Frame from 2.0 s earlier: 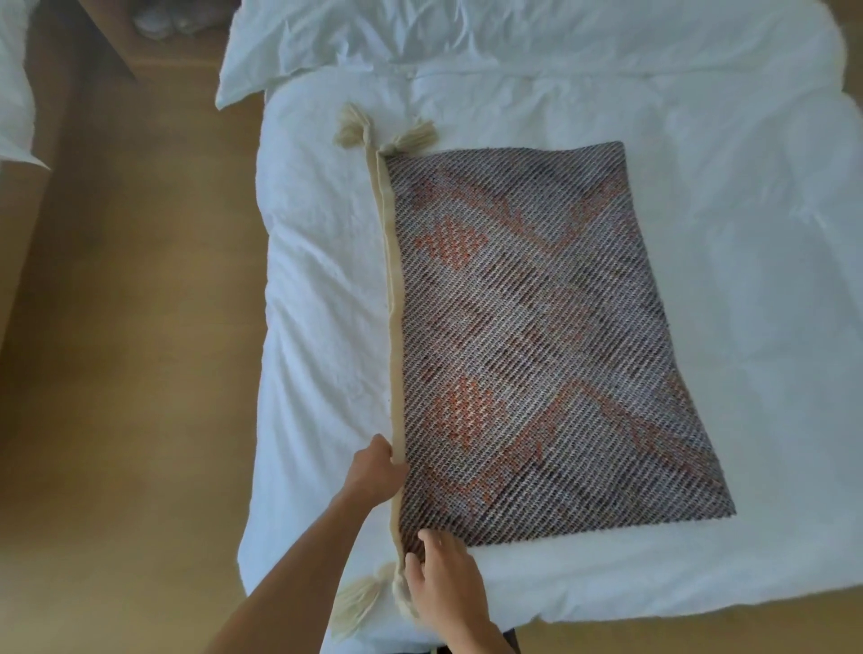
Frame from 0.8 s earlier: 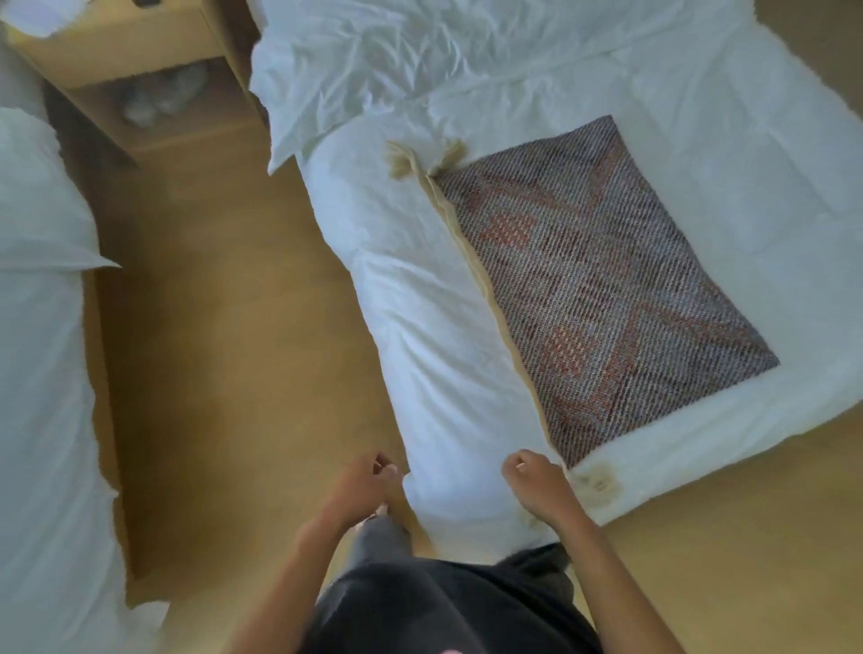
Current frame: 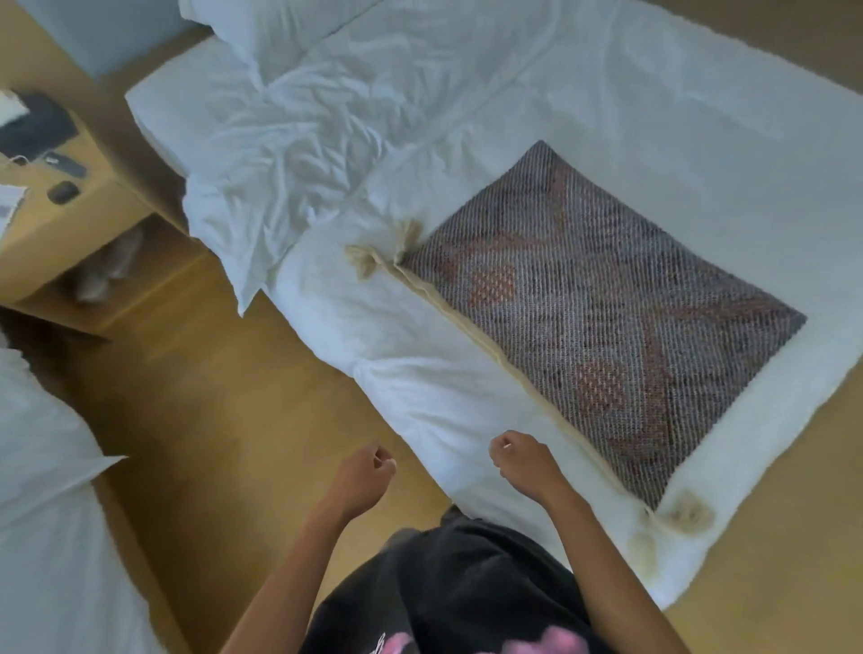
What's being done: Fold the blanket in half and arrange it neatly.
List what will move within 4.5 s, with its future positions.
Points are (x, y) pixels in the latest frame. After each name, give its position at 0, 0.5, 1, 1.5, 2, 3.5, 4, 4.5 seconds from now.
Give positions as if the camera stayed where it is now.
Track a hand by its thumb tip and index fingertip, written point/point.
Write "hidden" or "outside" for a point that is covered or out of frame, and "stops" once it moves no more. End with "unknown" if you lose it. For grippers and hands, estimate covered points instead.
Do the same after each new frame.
grey and orange woven blanket with tassels: (600, 310) (600, 310) (600, 310) (600, 310) (600, 310) (539, 265) (528, 258) (525, 251)
left hand: (388, 459)/(392, 464) (434, 349)/(434, 357) (488, 292)/(476, 300) (603, 380)/(594, 384) (651, 419)/(657, 410) (534, 228)/(531, 227) (488, 203)/(488, 204) (447, 227)/(442, 227)
right hand: (496, 442)/(493, 452) (533, 390)/(528, 397) (535, 388)/(527, 389) (627, 449)/(627, 447) (652, 492)/(665, 510) (474, 289)/(477, 288) (425, 251)/(433, 251) (413, 256)/(422, 252)

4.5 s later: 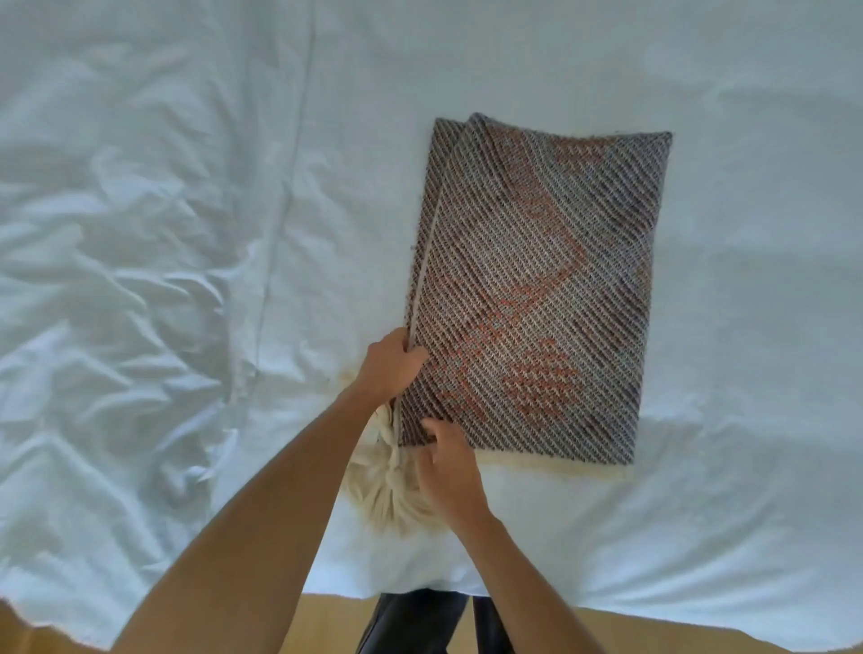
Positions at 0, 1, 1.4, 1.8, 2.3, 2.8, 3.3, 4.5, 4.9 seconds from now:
grey and orange woven blanket with tassels: (533, 294) (530, 297) (528, 320) (521, 307) (513, 299) (511, 302) (516, 298) (511, 305) (511, 304)
left hand: (422, 347)/(416, 353) (417, 411)/(412, 402) (458, 225)/(450, 225) (476, 127)/(466, 132) (441, 131)/(426, 127) (445, 131)/(431, 130) (519, 200)/(503, 162) (498, 155)/(497, 118) (473, 162)/(481, 134)
right hand: (424, 441)/(422, 413) (474, 382)/(467, 364) (508, 246)/(502, 227) (546, 179)/(545, 147) (588, 173)/(598, 152) (618, 166)/(623, 167) (578, 201)/(604, 168) (583, 168)/(591, 134) (610, 176)/(607, 156)

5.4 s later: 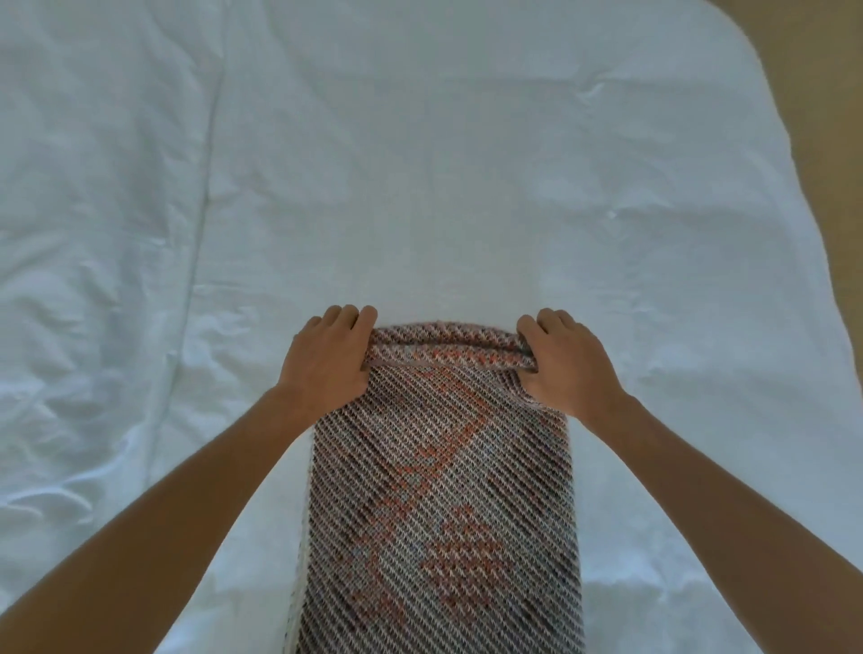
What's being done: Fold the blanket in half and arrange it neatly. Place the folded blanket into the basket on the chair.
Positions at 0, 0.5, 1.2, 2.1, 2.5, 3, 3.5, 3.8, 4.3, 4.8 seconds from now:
grey and orange woven blanket with tassels: (440, 479) (438, 546) (437, 577) (437, 571) (441, 568) (441, 569) (443, 571) (442, 566) (451, 622) outside
left hand: (355, 367)/(361, 329) (329, 567)/(350, 522) outside/(352, 635) (382, 522)/(347, 471) (378, 522)/(343, 470) (413, 599)/(391, 539) (357, 584)/(305, 546) (359, 571)/(298, 554) (354, 635)/(334, 608) outside
right hand: (525, 375)/(526, 335) (547, 563)/(529, 526) outside (481, 524)/(510, 470) (490, 522)/(521, 471) (445, 590)/(465, 530) (516, 591)/(544, 533) (524, 580)/(582, 543) (542, 626)/(558, 597) outside

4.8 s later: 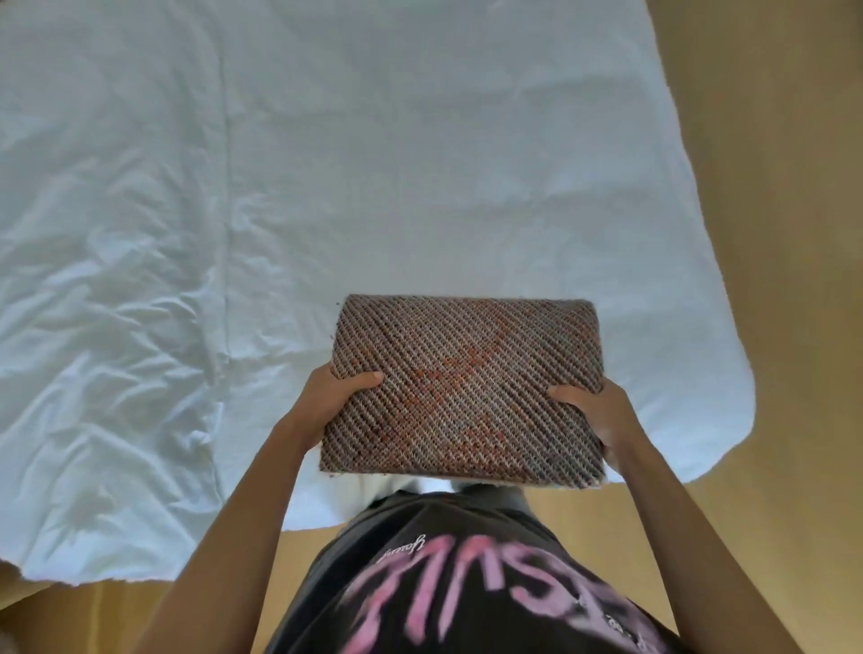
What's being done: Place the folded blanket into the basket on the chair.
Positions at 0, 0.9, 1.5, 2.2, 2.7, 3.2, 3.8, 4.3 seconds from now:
grey and orange woven blanket with tassels: (464, 390) outside outside outside outside outside outside outside
left hand: (385, 378)/(373, 365) (574, 553)/(567, 513) outside outside outside outside outside outside
right hand: (545, 387)/(553, 373) outside outside outside outside outside outside outside

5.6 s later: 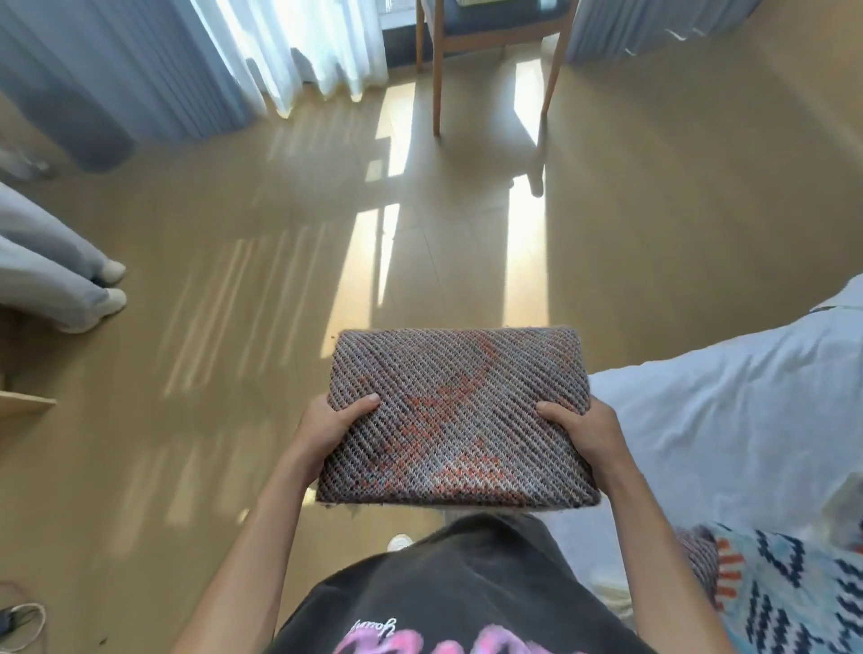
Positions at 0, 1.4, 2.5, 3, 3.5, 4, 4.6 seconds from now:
grey and orange woven blanket with tassels: (458, 417) (516, 10) outside outside outside outside outside
left hand: (381, 400)/(368, 398) outside/(458, 7) outside outside outside outside outside
right hand: (534, 407)/(544, 394) outside outside outside outside outside outside

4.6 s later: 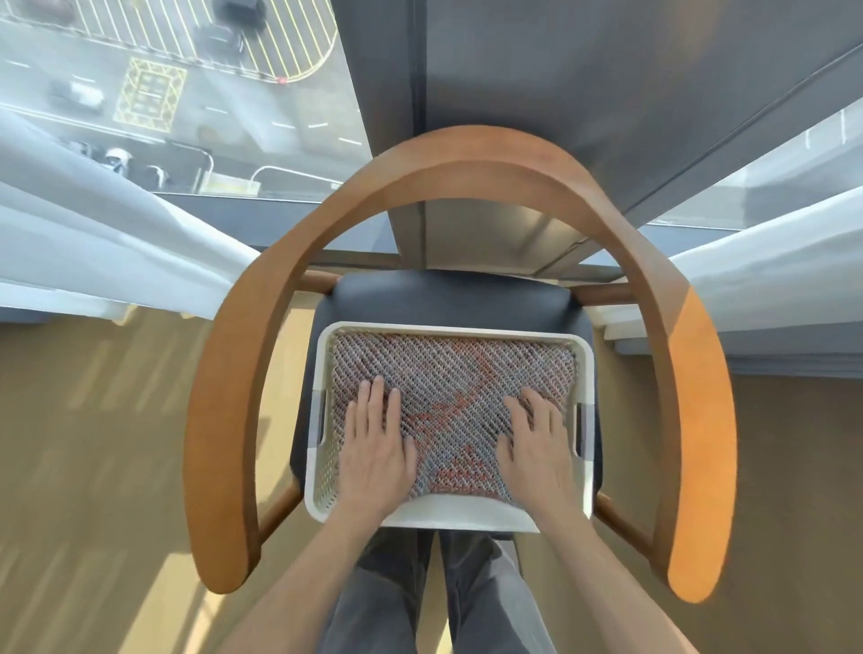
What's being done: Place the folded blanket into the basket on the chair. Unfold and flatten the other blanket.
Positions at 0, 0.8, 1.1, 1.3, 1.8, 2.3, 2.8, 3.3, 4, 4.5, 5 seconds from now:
left hand: (408, 432)/(392, 389) (443, 397)/(431, 355) (396, 404)/(370, 367) (404, 435)/(383, 392) (413, 461)/(399, 448) (429, 582)/(431, 568) outside outside outside outside outside
right hand: (506, 434)/(512, 401) (450, 399)/(463, 360) (497, 401)/(521, 365) (487, 433)/(507, 393) (519, 457)/(522, 432) (620, 645)/(599, 603) outside outside outside outside outside

